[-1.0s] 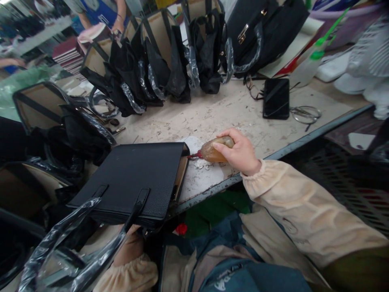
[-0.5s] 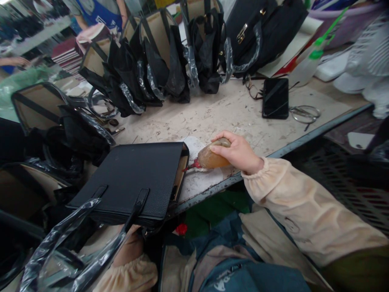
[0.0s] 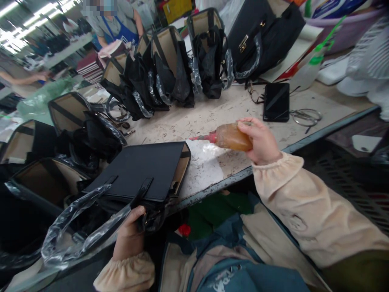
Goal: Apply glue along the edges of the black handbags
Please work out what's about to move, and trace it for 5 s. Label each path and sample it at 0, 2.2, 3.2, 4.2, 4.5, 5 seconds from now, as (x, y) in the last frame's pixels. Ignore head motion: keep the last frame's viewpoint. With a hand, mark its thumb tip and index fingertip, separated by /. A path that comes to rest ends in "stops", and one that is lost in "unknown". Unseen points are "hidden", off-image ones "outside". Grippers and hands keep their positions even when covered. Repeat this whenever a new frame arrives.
black handbag with plastic-wrapped handles: (145, 174) (144, 181) (148, 179) (149, 184) (148, 184) (147, 181)
amber glue bottle with red nozzle: (231, 137) (222, 176) (226, 162) (221, 161) (219, 159) (218, 158)
left hand: (144, 205)/(145, 207) (147, 217)/(143, 214) (149, 217)/(145, 218) (139, 204)/(137, 216) (140, 200)/(134, 214) (138, 197)/(132, 211)
right hand: (237, 125)/(240, 124) (220, 165)/(218, 161) (227, 153)/(226, 150) (217, 157)/(218, 151) stops

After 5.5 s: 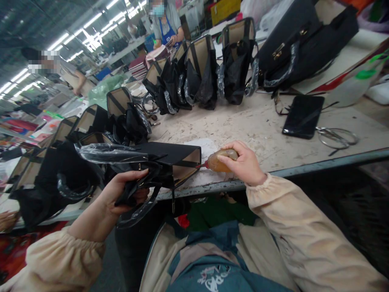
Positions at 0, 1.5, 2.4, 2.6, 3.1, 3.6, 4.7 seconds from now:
black handbag with plastic-wrapped handles: (155, 165) (155, 164) (157, 160) (157, 160) (160, 158) (159, 157) (147, 165)
amber glue bottle with red nozzle: (221, 161) (216, 159) (219, 152) (220, 154) (221, 157) (226, 153) (239, 145)
left hand: (149, 172)/(143, 180) (147, 164)/(140, 175) (148, 162)/(144, 166) (150, 158)/(144, 163) (150, 156)/(146, 160) (150, 156)/(146, 160) (148, 164)/(155, 164)
right hand: (220, 156)/(222, 152) (217, 158)/(218, 152) (220, 150)/(222, 146) (220, 151)/(223, 147) (222, 152)/(225, 148) (227, 147)/(231, 143) (233, 153)/(243, 144)

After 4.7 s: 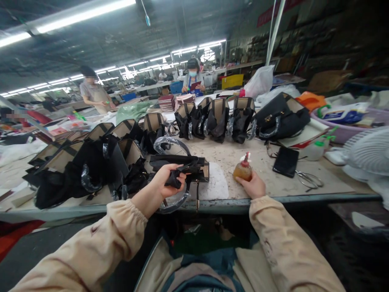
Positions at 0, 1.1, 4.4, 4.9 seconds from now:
black handbag with plastic-wrapped handles: (181, 169) (173, 177) hidden (180, 169)
small white tissue wad: (244, 159) (244, 159) (251, 152) (268, 158)
left hand: (182, 168)/(187, 169) (180, 174)/(187, 180) unknown
right hand: (237, 177)/(245, 173) (186, 180)/(180, 173) (243, 156)/(244, 155) (258, 160)/(259, 155)

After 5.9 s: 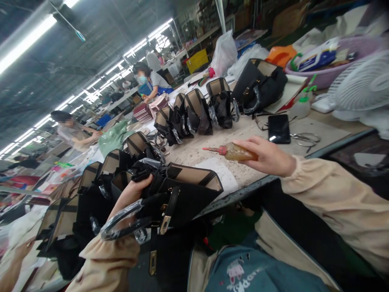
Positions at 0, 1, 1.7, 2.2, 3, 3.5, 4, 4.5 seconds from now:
black handbag with plastic-wrapped handles: (176, 195) (185, 201) (186, 202) (188, 202) (185, 199) (186, 196) stops
amber glue bottle with red nozzle: (238, 152) (220, 174) (221, 175) (222, 175) (227, 173) (231, 174) stops
left hand: (156, 175)/(157, 171) (164, 179)/(164, 174) (164, 179)/(165, 175) (164, 180)/(166, 176) (167, 179)/(166, 172) (170, 176)/(168, 171) (174, 176)/(170, 171) (178, 177)/(175, 171)
right hand: (242, 160)/(235, 142) (233, 175)/(219, 169) (233, 176)/(221, 171) (235, 176)/(222, 170) (240, 176)/(226, 169) stops

